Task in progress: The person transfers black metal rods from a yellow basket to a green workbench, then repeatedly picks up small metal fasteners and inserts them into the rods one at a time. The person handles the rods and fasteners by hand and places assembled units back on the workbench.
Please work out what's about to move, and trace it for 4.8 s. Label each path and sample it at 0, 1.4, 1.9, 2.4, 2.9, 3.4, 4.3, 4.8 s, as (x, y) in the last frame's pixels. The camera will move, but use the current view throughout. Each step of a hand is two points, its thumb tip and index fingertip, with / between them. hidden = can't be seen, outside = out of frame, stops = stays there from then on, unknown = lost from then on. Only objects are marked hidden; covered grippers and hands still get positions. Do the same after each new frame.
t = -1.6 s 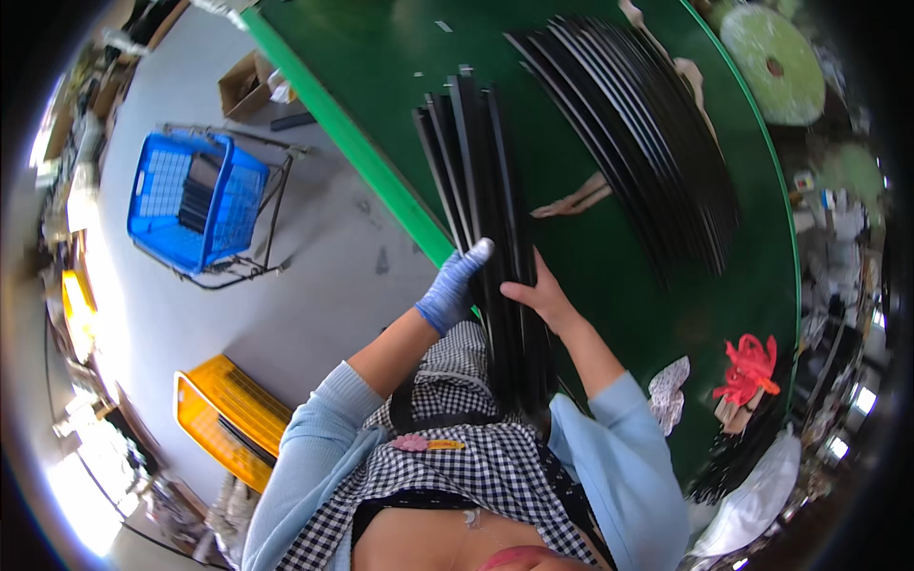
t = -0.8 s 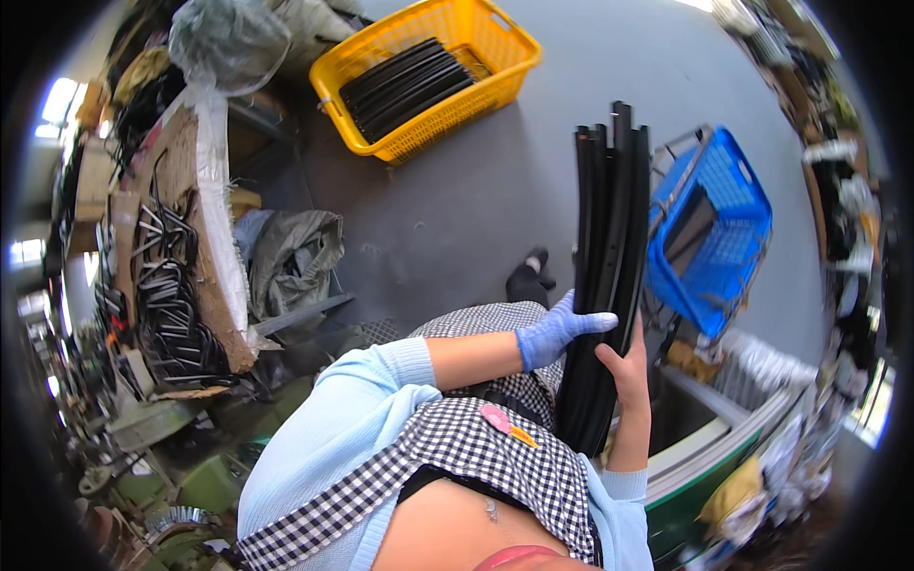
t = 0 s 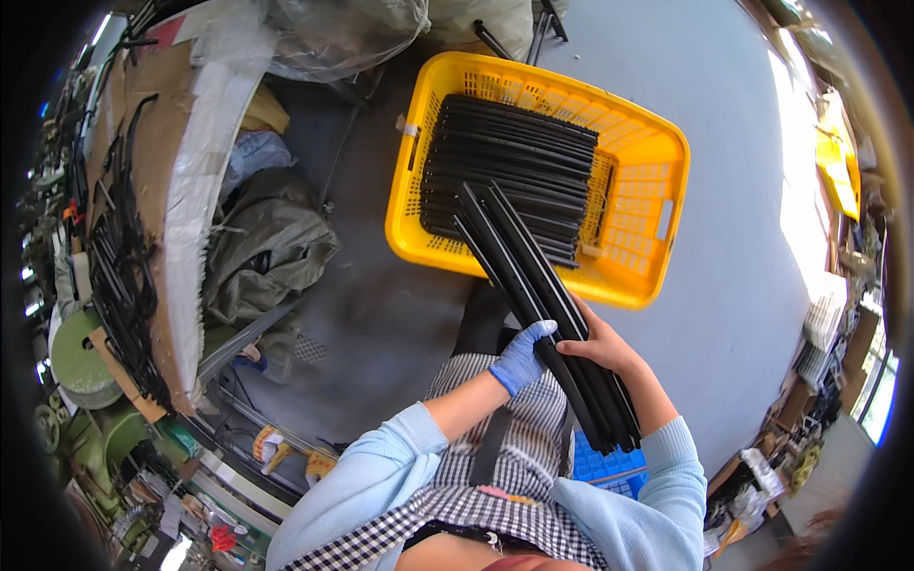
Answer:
bundle of black metal rods: (550, 314) (501, 183) (498, 211) (498, 211) hidden hidden hidden hidden
left hand: (551, 324)/(565, 315) (497, 211)/(502, 211) (457, 458)/(461, 454) (480, 473)/(480, 467) (407, 516)/(411, 511) (390, 568)/(393, 565) (336, 570)/outside (346, 564)/(339, 570)
right hand: (561, 348)/(569, 292) (531, 163)/(529, 134) (527, 336)/(521, 321) (437, 336)/(436, 319) (309, 459)/(307, 453) (299, 554)/(299, 554) (309, 558)/(303, 564) (313, 553)/(306, 562)

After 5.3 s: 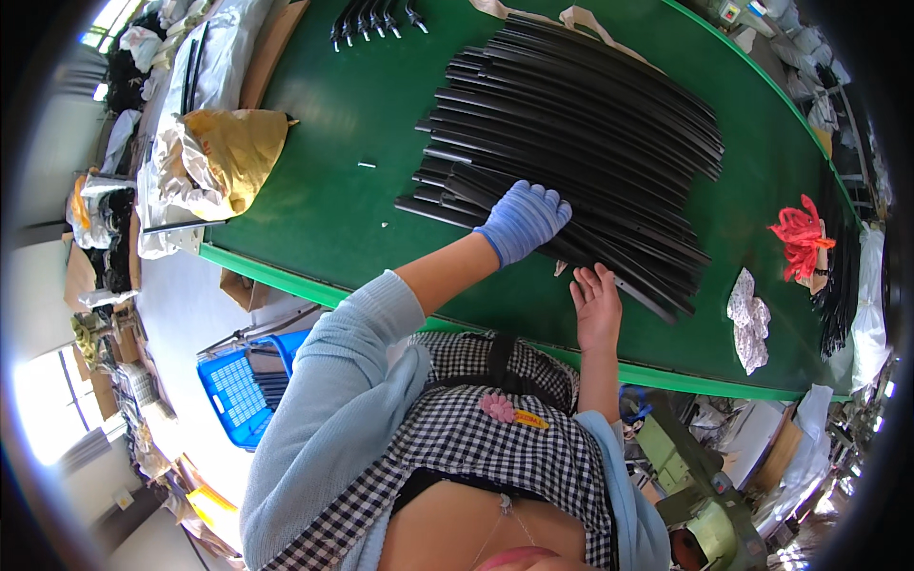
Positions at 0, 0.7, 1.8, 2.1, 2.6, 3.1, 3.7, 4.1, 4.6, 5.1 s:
large pile of black metal rods: (568, 150) (554, 157) (552, 214) (567, 170) stops
small bunch of black rods: (571, 236) (592, 164) hidden hidden hidden hidden hidden hidden hidden hidden
small bunch of black rods: hidden hidden hidden hidden (548, 229) (542, 228) (545, 241) (561, 270) (556, 208) (563, 201)
left hand: (541, 223)/(556, 205) (565, 365)/(578, 338) (401, 289)/(405, 275) (398, 219)/(392, 196) (414, 158)/(414, 163) (402, 183)/(396, 177) (416, 179)/(412, 181) (443, 265)/(437, 258) (508, 315)/(509, 305) (395, 184)/(388, 172)
right hand: (609, 275)/(595, 265) (606, 260)/(622, 218) (564, 332)/(552, 310) (547, 314)/(558, 281) (573, 278)/(573, 262) (580, 259)/(563, 251) (574, 272)/(549, 267) (660, 260)/(658, 255) (573, 236)/(572, 199) (519, 258)/(539, 218)

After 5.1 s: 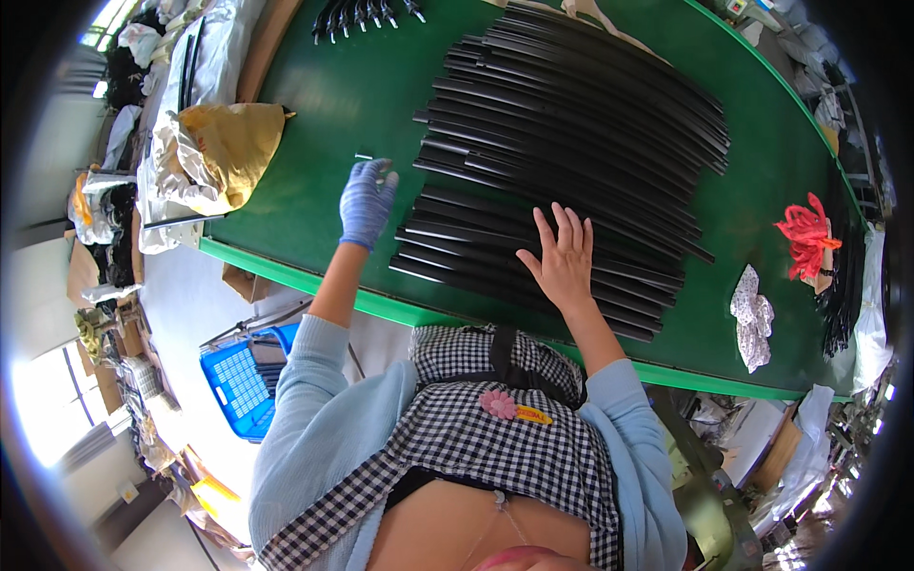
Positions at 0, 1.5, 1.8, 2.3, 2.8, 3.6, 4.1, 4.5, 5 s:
large pile of black metal rods: (568, 164) (568, 164) (568, 164) (568, 164) (568, 164) (568, 164) (560, 195) (566, 166) (565, 183)
black metal rod: hidden (583, 277) (537, 263) (537, 263) (537, 263) (577, 266) hidden hidden hidden
black metal rod: hidden hidden (564, 184) (563, 181) (645, 127) hidden hidden hidden hidden
handful of small metal fasteners: hidden hidden hidden (174, 148) (167, 166) (354, 170) (344, 181) stops
left hand: (393, 175)/(386, 163) (241, 134)/(243, 125) (238, 139)/(241, 131) (177, 145)/(179, 134) (151, 163)/(163, 141) (348, 171)/(337, 159) (455, 286)/(468, 242) (492, 253)/(500, 204) (345, 222)/(339, 217)
right hand: (519, 250)/(540, 210) (629, 299)/(610, 307) (526, 180)/(537, 176) (473, 161)/(480, 151) (668, 42)/(687, 48) (686, 334)/(682, 329) (569, 323)/(617, 291) (604, 293)/(642, 247) (555, 286)/(574, 263)

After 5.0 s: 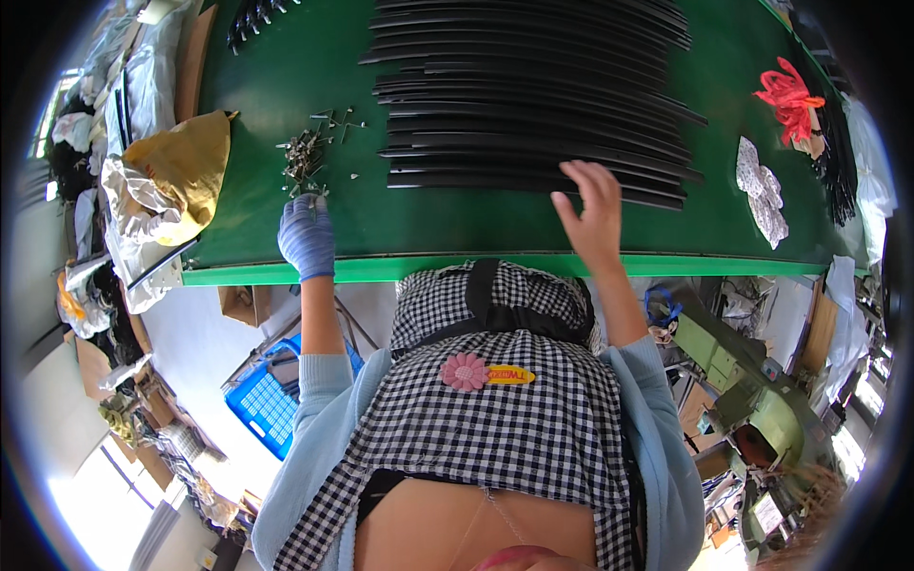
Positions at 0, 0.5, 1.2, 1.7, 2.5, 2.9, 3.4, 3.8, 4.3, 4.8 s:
small metal fastener: (314, 197) (442, 218) (372, 193) (362, 210) (368, 270) hidden hidden hidden hidden hidden
black metal rod: hidden (542, 160) (532, 150) (492, 205) (474, 251) (478, 236) (503, 210) (522, 218) (531, 222) (531, 222)
small metal fastener: hidden hidden hidden hidden hidden hidden hidden (322, 189) (428, 250) (401, 203)
left hand: (319, 200)/(312, 198) (430, 220)/(439, 202) (348, 205)/(361, 184) (347, 231)/(353, 189) (348, 273)/(411, 231) (360, 248)/(419, 226) (344, 221)/(342, 204) (341, 197)/(331, 180) (415, 228)/(431, 209) (392, 203)/(395, 189)
right hand: (558, 195)/(570, 165) (446, 218)/(446, 221) (500, 164)/(503, 139) (494, 232)/(485, 192) (500, 287)/(479, 235) (495, 268)/(475, 223) (466, 226)/(463, 194) (474, 222)/(474, 203) (436, 248)/(436, 239) (454, 230)/(453, 208)

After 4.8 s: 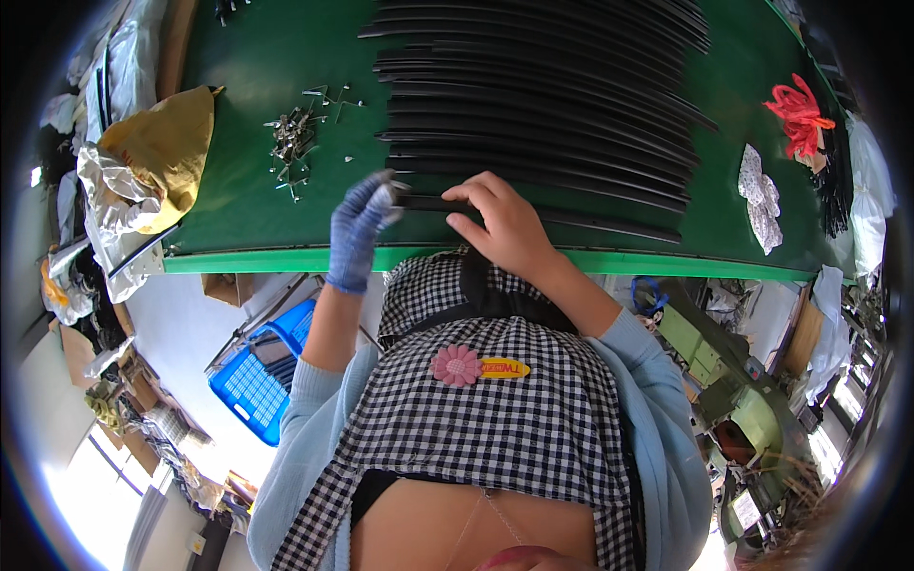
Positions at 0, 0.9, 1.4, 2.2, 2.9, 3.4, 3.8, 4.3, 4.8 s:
black metal rod: (543, 216) (543, 216) (543, 216) (543, 216) (520, 240) (535, 212) (536, 217) stops
small metal fastener: (397, 190) (382, 234) hidden hidden hidden hidden hidden hidden hidden
black metal rod: (543, 174) (515, 212) (520, 216) (531, 193) (539, 194) stops
small metal fastener: hidden hidden hidden hidden hidden hidden (322, 106) (433, 205) (401, 181)
left hand: (388, 191)/(389, 174) (356, 239)/(423, 190) (377, 219)/(428, 187) (384, 218)/(376, 207) (410, 276)/(413, 257) (272, 186)/(292, 177) (344, 118)/(330, 117) (410, 197)/(443, 196) (386, 182)/(395, 169)
right hand: (453, 221)/(453, 199) (464, 226)/(492, 211) (468, 225)/(495, 210) (458, 194)/(461, 177) (468, 267)/(481, 236) (465, 220)/(468, 191) (448, 221)/(437, 192) (433, 223)/(440, 212) (447, 195)/(450, 173)

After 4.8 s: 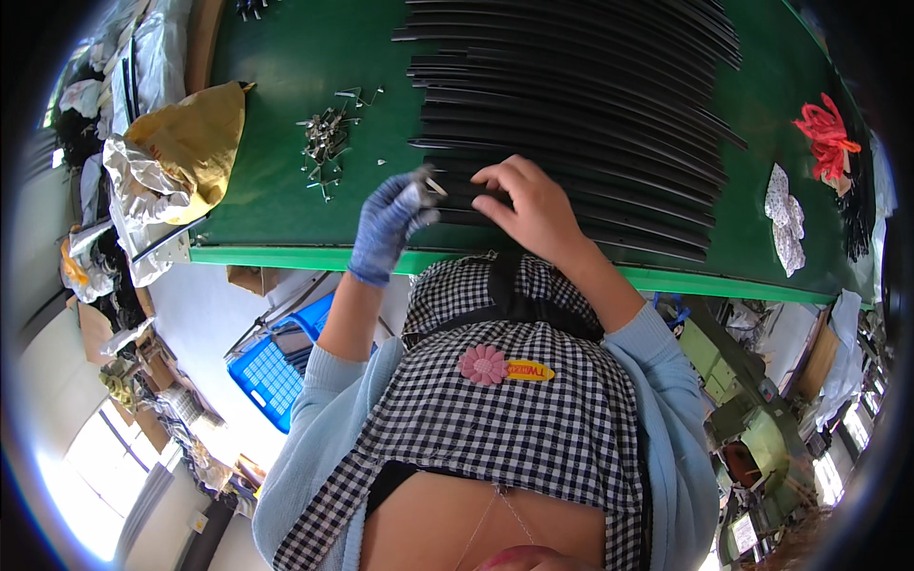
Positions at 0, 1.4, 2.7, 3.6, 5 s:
black metal rod: (571, 186) (562, 214) (572, 192) (580, 194) (580, 194)
black metal rod: hidden (567, 156) (567, 156) (86, 173) (122, 95)
left hand: (418, 188)/(427, 174) (428, 213)/(480, 184) (427, 148)/(423, 134) (125, 208)/(128, 220) (327, 190)/(318, 185)
right hand: (479, 204)/(482, 182) (502, 201)/(534, 217) (499, 186)/(497, 166) (529, 180)/(536, 161) (496, 239)/(490, 226)

